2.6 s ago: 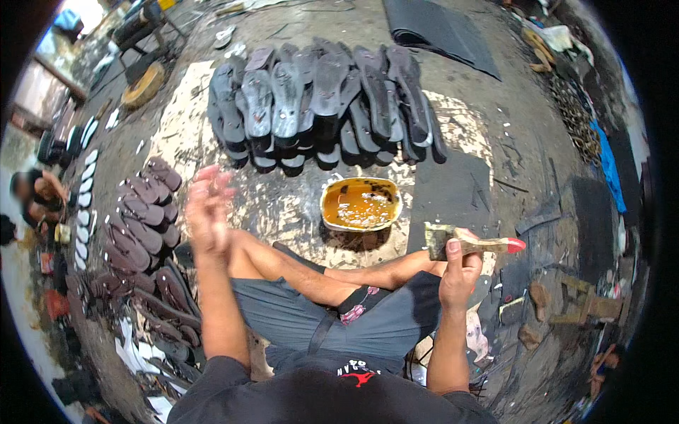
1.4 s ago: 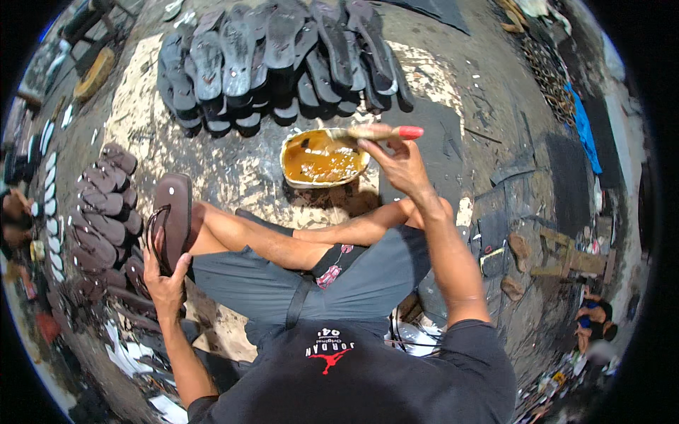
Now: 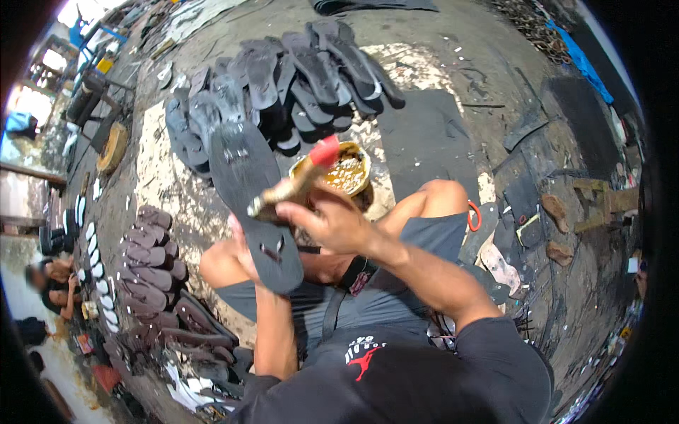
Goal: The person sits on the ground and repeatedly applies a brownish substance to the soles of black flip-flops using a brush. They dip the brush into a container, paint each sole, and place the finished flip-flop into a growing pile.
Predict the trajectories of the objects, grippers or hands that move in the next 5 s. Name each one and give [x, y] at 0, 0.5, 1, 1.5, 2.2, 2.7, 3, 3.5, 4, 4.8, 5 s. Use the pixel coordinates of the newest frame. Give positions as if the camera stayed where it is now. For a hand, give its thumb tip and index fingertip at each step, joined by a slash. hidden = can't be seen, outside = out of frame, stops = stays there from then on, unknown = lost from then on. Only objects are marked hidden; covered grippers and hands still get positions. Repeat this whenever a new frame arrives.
paintbrush with red-tipped handle: [295, 182] [280, 197] [278, 122] [402, 117] [418, 130] [422, 121] [431, 125] [338, 153] [383, 148] [315, 98] [325, 125]
brown flip-flop with black sole: [255, 204] [262, 176] [259, 192] [165, 194] [183, 215] [176, 174] stops
brown flip-flop with black sole: hidden hidden hidden hidden hidden hidden [129, 282] [161, 289] [198, 259] [276, 223] [265, 222]
left hand: [231, 220]/[258, 193] [238, 193]/[255, 169] [233, 202]/[261, 180] [154, 207]/[170, 193] [216, 219]/[201, 223] [193, 197]/[185, 193] [147, 270]/[135, 281] [169, 303]/[166, 307] [220, 282]/[197, 270] [239, 242]/[256, 215] [230, 246]/[253, 217]
right hand: [283, 207]/[275, 187] [279, 222]/[273, 201] [274, 159]/[272, 139] [377, 134]/[376, 116] [407, 135]/[410, 140] [413, 126]/[417, 132] [421, 127]/[423, 129] [338, 163]/[341, 156] [389, 146]/[386, 137] [293, 125]/[292, 118] [296, 145]/[292, 133]

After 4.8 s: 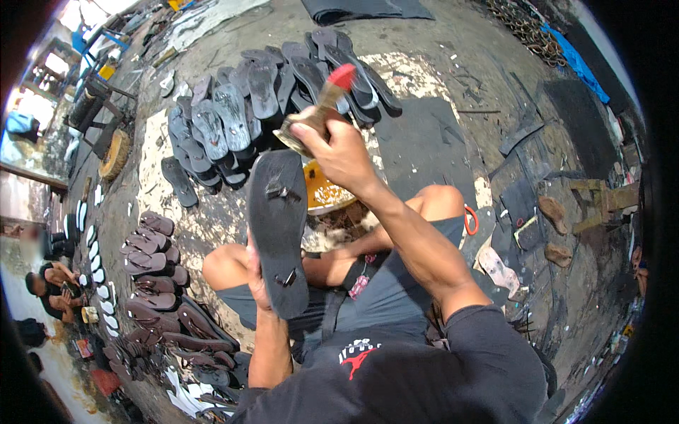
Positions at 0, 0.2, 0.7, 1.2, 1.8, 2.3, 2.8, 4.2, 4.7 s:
paintbrush with red-tipped handle: [316, 112] [326, 139] [302, 259] [272, 241] [414, 161] [360, 149] [361, 144] [295, 240] [271, 188]
brown flip-flop with black sole: [278, 233] [267, 232] [236, 205] [225, 198] [177, 169] [174, 174] stops
brown flip-flop with black sole: hidden hidden hidden hidden hidden [131, 278] [198, 273] [228, 195] [264, 196]
left hand: [242, 252]/[258, 225] [233, 255]/[255, 227] [210, 217]/[216, 190] [206, 209]/[223, 190] [173, 194]/[181, 194] [135, 276]/[135, 275] [208, 290]/[193, 278] [210, 212]/[214, 184] [241, 206]/[250, 181]
right hand: [295, 139]/[294, 132] [298, 159]/[294, 147] [287, 283]/[278, 267] [267, 261]/[260, 246] [392, 172]/[395, 163] [352, 161]/[351, 154] [357, 159]/[355, 147] [278, 263]/[273, 250] [268, 216]/[268, 197]

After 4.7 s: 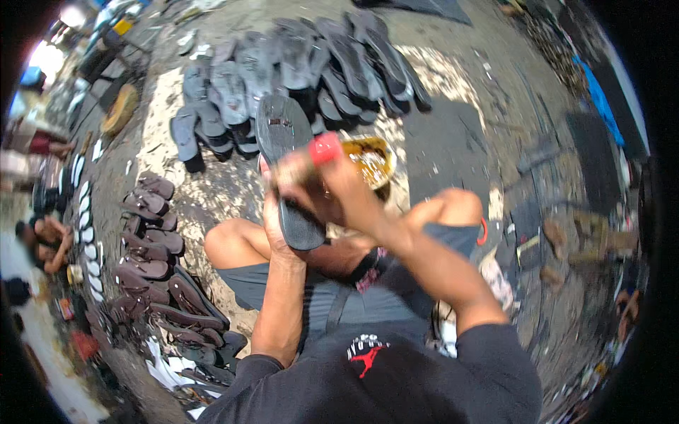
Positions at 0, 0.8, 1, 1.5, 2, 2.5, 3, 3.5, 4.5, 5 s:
paintbrush with red-tipped handle: [303, 162] [462, 151] [457, 136] [376, 144] [396, 145] [384, 144] [367, 134] [470, 110] [369, 94] [318, 234]
brown flip-flop with black sole: [289, 170] [203, 99] stops
brown flip-flop with black sole: hidden hidden [176, 314] [188, 306] [200, 251] [200, 240] stops
brown flip-flop with black sole: hidden hidden hidden hidden [209, 303] [219, 320] [215, 269] [207, 236] [297, 211] [264, 162]
left hand: [263, 177]/[274, 150] [181, 171]/[177, 167] [176, 283]/[163, 291] [184, 313]/[176, 310] [208, 276]/[181, 273] [218, 334]/[201, 336] [199, 299]/[188, 287] [224, 267]/[205, 243] [259, 228]/[268, 197] [234, 172]/[235, 145]
right hand: [295, 192]/[299, 172] [450, 148]/[449, 143] [447, 136]/[445, 133] [369, 151]/[367, 141] [391, 152]/[388, 140] [379, 153]/[377, 142] [364, 150]/[365, 138] [468, 106]/[461, 99] [345, 113]/[341, 100] [307, 245]/[304, 225]

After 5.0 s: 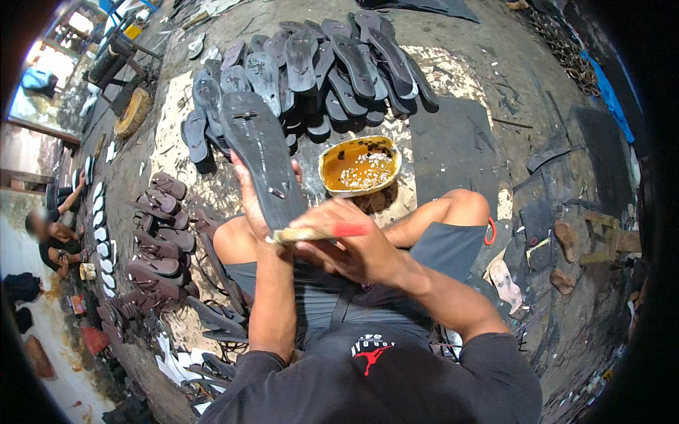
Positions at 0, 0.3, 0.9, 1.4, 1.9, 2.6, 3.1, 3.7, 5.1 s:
paintbrush with red-tipped handle: [316, 232] [301, 198] [462, 173] [448, 149] [351, 150] [461, 104] [346, 92] [331, 163] [477, 176]
brown flip-flop with black sole: [263, 164] [267, 165] [196, 131] stops
brown flip-flop with black sole: hidden hidden hidden [227, 279] [228, 239] [231, 220] [316, 213] [275, 188] [274, 68]
left hand: [238, 174]/[239, 149] [249, 176]/[272, 158] [179, 147]/[194, 140] [209, 254]/[192, 241] [240, 254]/[184, 216] [231, 241]/[222, 213] [277, 228]/[284, 196] [249, 204]/[249, 174] [206, 205]/[182, 209]
right hand: [306, 243]/[302, 223] [292, 214]/[293, 196] [442, 172]/[442, 165] [435, 151]/[434, 145] [354, 162]/[355, 152] [429, 101]/[423, 96] [319, 133]/[320, 119] [310, 193]/[310, 172] [451, 174]/[455, 162]

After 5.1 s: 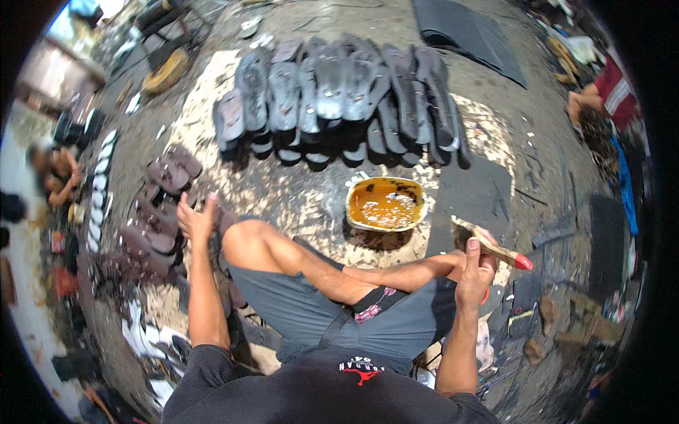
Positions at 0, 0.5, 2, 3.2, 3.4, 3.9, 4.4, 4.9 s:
paintbrush with red-tipped handle: [491, 246] [457, 209] [452, 202] [376, 218] [345, 295] [331, 283] [410, 135] [489, 211]
brown flip-flop with black sole: [223, 220] [211, 218] [229, 231] [317, 214] [308, 193] [313, 191] [364, 236] [317, 134]
left hand: [215, 196]/[190, 192] [225, 218]/[203, 215] [206, 237]/[216, 215] [270, 215]/[316, 197] [275, 186]/[317, 167] [287, 183]/[301, 166] [337, 232]/[352, 213] [237, 121]/[248, 119]
right hand: [470, 238]/[475, 227] [440, 209]/[443, 196] [447, 206]/[450, 196] [349, 242]/[352, 225] [323, 311]/[322, 292] [319, 288]/[326, 273] [397, 152]/[396, 145] [467, 204]/[468, 196]

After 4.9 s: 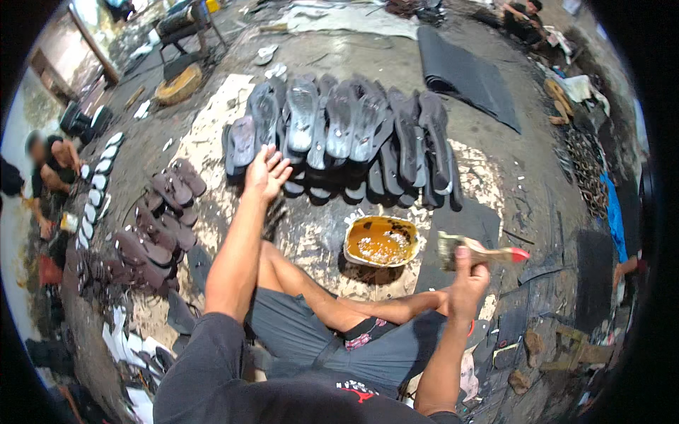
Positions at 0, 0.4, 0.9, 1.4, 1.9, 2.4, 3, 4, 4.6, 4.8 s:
paintbrush with red-tipped handle: [481, 253] [452, 234] [391, 224] [486, 238] [407, 204] [401, 194] [382, 215] [504, 293] [464, 236] [390, 230]
brown flip-flop with black sole: [332, 173] [312, 115] stops
brown flip-flop with black sole: [199, 265] [206, 277] [212, 262] [266, 241] [335, 270] [329, 261] [348, 236] hidden hidden [428, 148]
brown flip-flop with black sole: hidden hidden hidden hidden hidden hidden hidden hidden [145, 248] [168, 249]
left hand: [257, 147]/[267, 146] [222, 290]/[199, 290] [214, 304]/[198, 282] [255, 261]/[257, 233] [285, 269]/[312, 257] [281, 259]/[325, 249] [311, 230]/[335, 209] [355, 199]/[360, 191] [139, 252]/[136, 254] [163, 269]/[160, 260]
right hand: [461, 247]/[463, 240] [441, 234]/[440, 226] [388, 233]/[390, 222] [473, 227]/[468, 221] [379, 224]/[379, 214] [374, 217]/[383, 199] [356, 240]/[359, 225] [500, 290]/[499, 279] [440, 243]/[440, 229] [386, 240]/[390, 231]

